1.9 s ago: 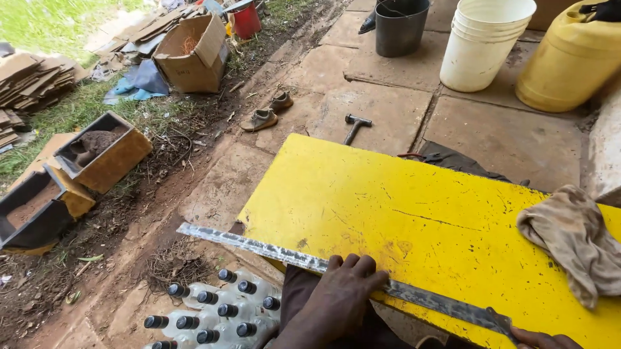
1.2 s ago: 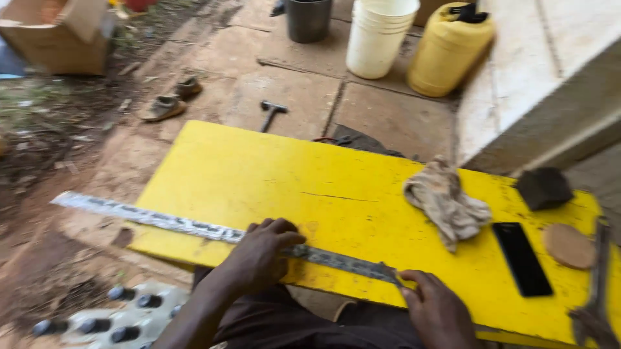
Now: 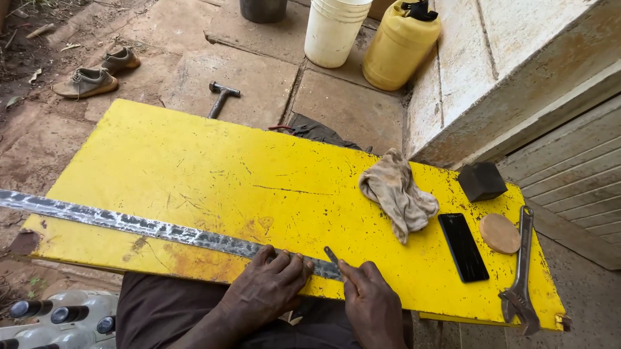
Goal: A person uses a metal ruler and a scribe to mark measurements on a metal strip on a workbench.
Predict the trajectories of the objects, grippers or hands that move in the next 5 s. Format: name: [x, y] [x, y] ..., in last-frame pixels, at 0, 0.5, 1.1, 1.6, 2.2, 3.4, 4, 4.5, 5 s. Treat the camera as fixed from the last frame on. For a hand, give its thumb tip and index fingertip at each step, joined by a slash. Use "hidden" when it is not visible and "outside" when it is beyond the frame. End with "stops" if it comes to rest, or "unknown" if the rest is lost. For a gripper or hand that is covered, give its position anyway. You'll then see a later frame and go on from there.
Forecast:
small flat metal scribe blade: [334, 259] [338, 269] [332, 261] [346, 281] [343, 277] [326, 267] [322, 269] [333, 278] [340, 281]
right hand: [343, 281]/[340, 262] [350, 288]/[345, 272] [344, 282]/[337, 264] [355, 298]/[347, 277] [348, 291]/[340, 278] [340, 285]/[332, 269] [333, 285]/[328, 270] [336, 292]/[331, 279] [344, 298]/[337, 281]

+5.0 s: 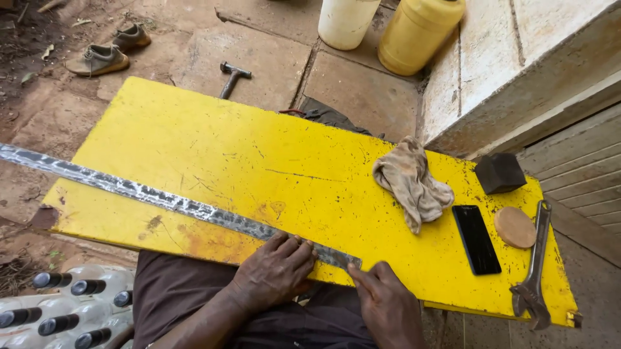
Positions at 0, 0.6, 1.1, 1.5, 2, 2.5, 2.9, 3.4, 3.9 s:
long mottled metal strip: [175, 202] [172, 203] [166, 200] [164, 201] [162, 201] [167, 201] [178, 204] [176, 202] [180, 204]
small flat metal scribe blade: [351, 268] [335, 257] [337, 251] [330, 250] [335, 253] [344, 254] [390, 268] [359, 262] [346, 269]
left hand: [318, 279]/[316, 251] [320, 276]/[315, 249] [319, 278]/[316, 249] [322, 278]/[314, 251] [318, 278]/[314, 251] [316, 281]/[317, 251] [317, 281]/[316, 251] [311, 283]/[326, 245] [312, 281]/[326, 243]
right hand: [355, 284]/[349, 267] [343, 273]/[336, 259] [347, 267]/[345, 260] [340, 270]/[339, 263] [345, 272]/[343, 260] [355, 270]/[352, 263] [395, 282]/[390, 262] [362, 272]/[361, 254] [349, 281]/[350, 260]

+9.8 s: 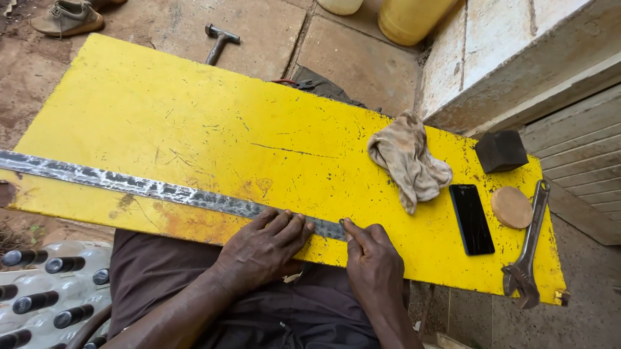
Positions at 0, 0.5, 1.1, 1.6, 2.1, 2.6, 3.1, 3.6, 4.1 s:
right hand: [348, 240]/[346, 221] [341, 237]/[336, 221] [343, 241]/[338, 223] [341, 239]/[337, 220] [343, 238]/[338, 223] [348, 243]/[343, 226] [351, 248]/[345, 229] [351, 248]/[346, 233] [341, 242]/[334, 226]

